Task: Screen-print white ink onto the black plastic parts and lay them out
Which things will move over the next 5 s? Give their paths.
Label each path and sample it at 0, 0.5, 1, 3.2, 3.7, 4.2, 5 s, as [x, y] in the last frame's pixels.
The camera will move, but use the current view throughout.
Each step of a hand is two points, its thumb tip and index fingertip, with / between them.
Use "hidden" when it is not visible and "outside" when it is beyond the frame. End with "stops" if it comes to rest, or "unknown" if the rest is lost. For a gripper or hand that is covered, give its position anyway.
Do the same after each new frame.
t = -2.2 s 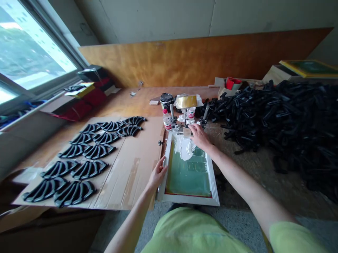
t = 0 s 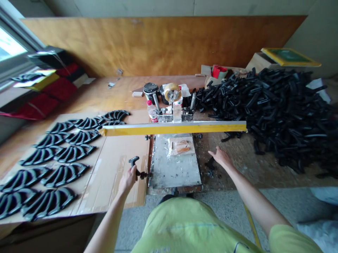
hinged screen-printing frame with green mesh: [173, 126] [173, 126] [177, 158] [175, 127] [175, 127] [176, 157] [176, 160]
small wooden squeegee: [177, 112] [177, 112] [177, 112] [177, 112] [177, 112] [177, 112] [167, 144]
curved black plastic handle: [210, 164] [185, 145] hidden [122, 171] [120, 181] stops
right hand: [208, 152]/[212, 150] [191, 145]/[186, 143] [199, 130]/[197, 128] [221, 141]/[216, 139] [193, 144]/[190, 142] unknown

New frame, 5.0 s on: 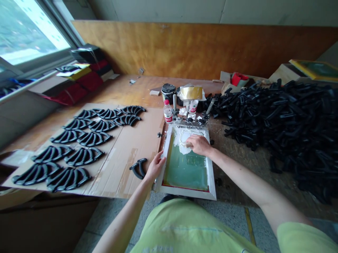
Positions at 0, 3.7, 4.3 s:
hinged screen-printing frame with green mesh: [187, 161] [192, 151] [186, 161]
small wooden squeegee: [188, 143] [189, 120] [187, 145]
left hand: [166, 157]/[164, 152] [154, 137]/[163, 137] [165, 157]/[164, 151]

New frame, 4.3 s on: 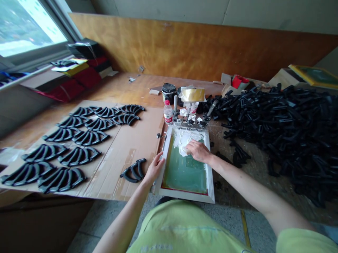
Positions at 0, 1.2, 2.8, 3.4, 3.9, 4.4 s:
hinged screen-printing frame with green mesh: [186, 163] [198, 133] [191, 158] [187, 163] [187, 164] [200, 133]
small wooden squeegee: [189, 148] [191, 122] [191, 122] [188, 149] [189, 147] [192, 117]
curved black plastic handle: hidden [191, 150] [121, 182] stops
left hand: [165, 159]/[163, 153] [157, 126]/[163, 124] [157, 145]/[164, 145] [165, 160]/[163, 155] [165, 160]/[163, 154] [154, 125]/[163, 125]
right hand: [191, 148]/[188, 149] [197, 150]/[196, 145] [210, 142]/[206, 137] [192, 150]/[188, 152] [188, 149]/[185, 147] [209, 137]/[209, 134]

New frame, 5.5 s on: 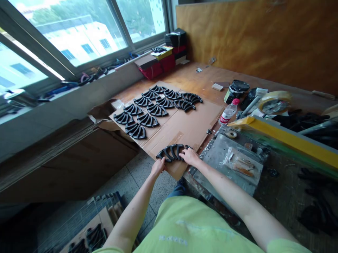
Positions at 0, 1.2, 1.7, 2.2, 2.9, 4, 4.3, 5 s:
curved black plastic handle: [178, 151] [184, 116] hidden hidden hidden hidden hidden hidden
curved black plastic handle: [173, 153] [180, 113] hidden hidden hidden hidden hidden hidden
curved black plastic handle: [167, 154] [175, 111] hidden hidden hidden hidden hidden hidden
curved black plastic handle: [162, 155] [171, 110] hidden hidden hidden hidden hidden hidden
curved black plastic handle: [186, 150] [189, 120] hidden hidden hidden hidden hidden hidden
left hand: [165, 157]/[167, 165] [183, 123]/[181, 119] unknown
right hand: [179, 153]/[182, 154] [180, 124]/[184, 121] [201, 145]/[200, 141] outside outside outside outside outside

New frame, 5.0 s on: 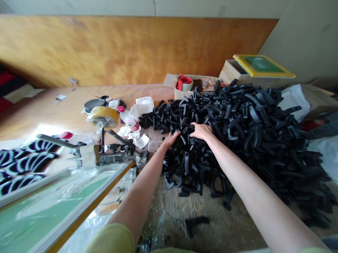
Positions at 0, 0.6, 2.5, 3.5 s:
hinged screen-printing frame with green mesh: [55, 204] [55, 204] outside [66, 251]
small wooden squeegee: [88, 157] [88, 157] [88, 157] [80, 220]
bunch of black plastic handles: [185, 151] [188, 203] hidden hidden
left hand: [179, 131]/[175, 134] [187, 175]/[178, 165] outside outside/[45, 229]
right hand: [190, 135]/[191, 125] [198, 173]/[190, 160] unknown

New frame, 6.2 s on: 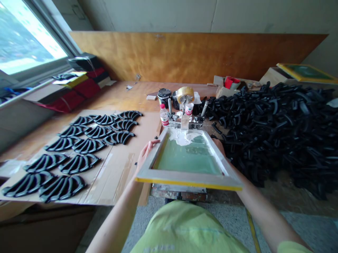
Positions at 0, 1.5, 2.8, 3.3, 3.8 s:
hinged screen-printing frame with green mesh: [186, 155] [188, 154] [186, 128] [190, 128] [187, 157]
curved black plastic handle: hidden hidden [210, 148] [186, 150] hidden
left hand: [153, 143]/[159, 143] [153, 141]/[159, 141] [140, 161]/[139, 169] [149, 119]/[155, 123] [153, 142]/[158, 142]
right hand: [208, 138]/[204, 136] [201, 123]/[199, 119] [210, 151]/[209, 148] [182, 149]/[181, 146] [205, 137]/[203, 136]

